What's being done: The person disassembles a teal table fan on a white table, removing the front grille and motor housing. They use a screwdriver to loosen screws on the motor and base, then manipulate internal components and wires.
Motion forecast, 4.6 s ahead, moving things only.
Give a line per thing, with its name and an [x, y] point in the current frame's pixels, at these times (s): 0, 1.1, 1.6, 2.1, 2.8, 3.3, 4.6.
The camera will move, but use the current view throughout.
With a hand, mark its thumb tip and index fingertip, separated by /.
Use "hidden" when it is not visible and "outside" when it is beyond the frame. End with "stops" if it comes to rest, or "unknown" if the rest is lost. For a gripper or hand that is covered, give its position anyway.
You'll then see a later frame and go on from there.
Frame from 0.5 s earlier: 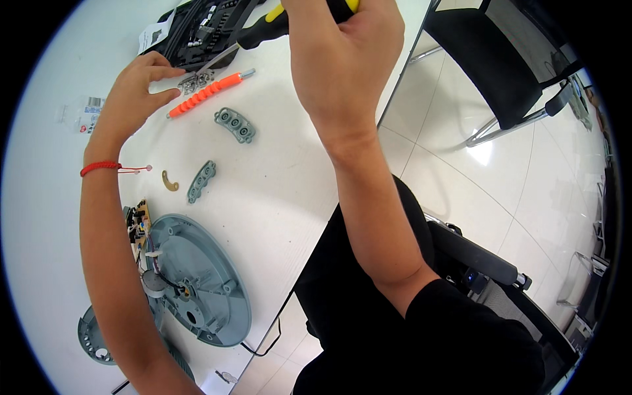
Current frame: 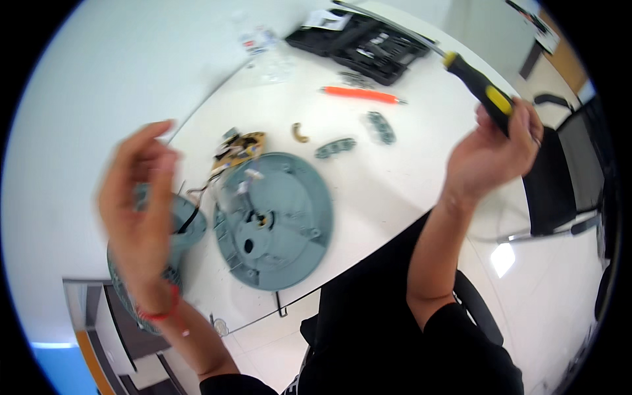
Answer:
black and yellow screwdriver: [462, 70] [300, 191] [261, 222] [263, 174] [283, 174] [316, 116] [281, 172]
small round silver motor: [231, 199] [229, 190] [219, 189] [235, 191] [244, 192] [232, 187] [241, 195]
small white plastic crank piece: [243, 187] [243, 175] [237, 180] [250, 178] [264, 183] [295, 118] hidden
left hand: [172, 154]/[170, 125] [246, 198]/[217, 178] [220, 194]/[221, 176] [254, 201]/[226, 176] [263, 207]/[236, 175] [248, 198]/[223, 171] [255, 208]/[225, 189]
right hand: [525, 115]/[522, 102] [372, 313]/[405, 193] [288, 290]/[304, 258] [255, 181]/[234, 171] [279, 187]/[263, 180] [297, 123]/[288, 116] [264, 181]/[255, 170]

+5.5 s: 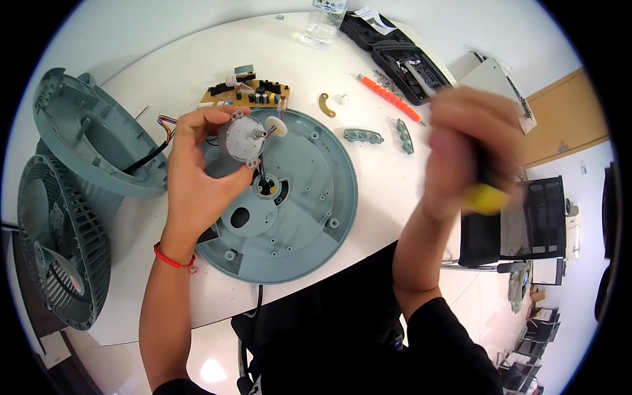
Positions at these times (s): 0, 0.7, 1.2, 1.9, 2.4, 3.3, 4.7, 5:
black and yellow screwdriver: [474, 163] [405, 172] [388, 169] [395, 104] [385, 80] [316, 200] [302, 223] [290, 257]
small round silver motor: [243, 138] [236, 136] [235, 136] [220, 120] [219, 122] [210, 127] [198, 159] [200, 161]
left hand: [252, 162]/[227, 116] [249, 160]/[229, 99] [250, 160]/[234, 104] [234, 132]/[217, 91] [221, 130]/[223, 99] [167, 115]/[228, 110] [156, 126]/[227, 150] [168, 126]/[225, 151]
right hand: [442, 133]/[443, 114] [520, 217]/[491, 216] [509, 230]/[477, 216] [481, 106]/[437, 93] [468, 120]/[436, 94] [324, 233]/[327, 218] [320, 243]/[315, 232] [308, 259]/[299, 266]

